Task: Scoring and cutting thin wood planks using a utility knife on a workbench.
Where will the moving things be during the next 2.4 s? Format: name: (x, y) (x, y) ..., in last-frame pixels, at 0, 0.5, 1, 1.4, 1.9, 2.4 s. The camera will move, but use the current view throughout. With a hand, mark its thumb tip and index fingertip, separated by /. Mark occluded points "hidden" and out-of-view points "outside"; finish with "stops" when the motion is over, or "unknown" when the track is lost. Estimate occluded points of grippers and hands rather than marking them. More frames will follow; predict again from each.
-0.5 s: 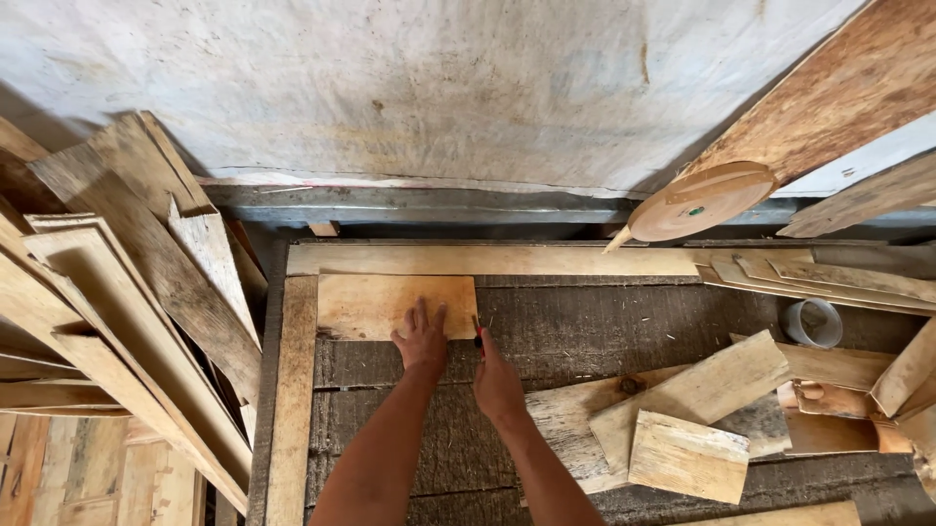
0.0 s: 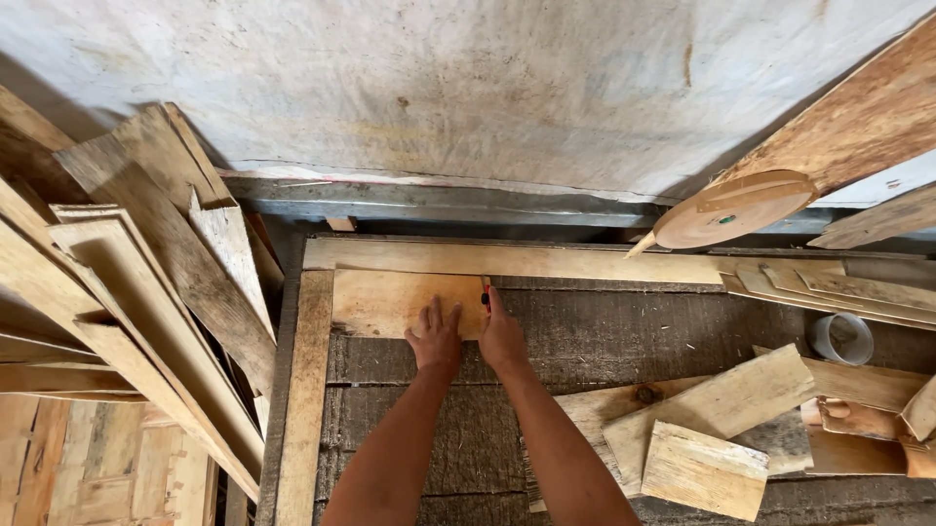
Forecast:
red and black utility knife: (486, 298) (484, 300) (481, 300) (482, 342) (491, 352) (485, 301)
right hand: (484, 316)/(497, 286) (484, 316)/(495, 286) (481, 314)/(493, 284) (482, 368)/(492, 330) (491, 380)/(502, 347) (482, 318)/(495, 289)

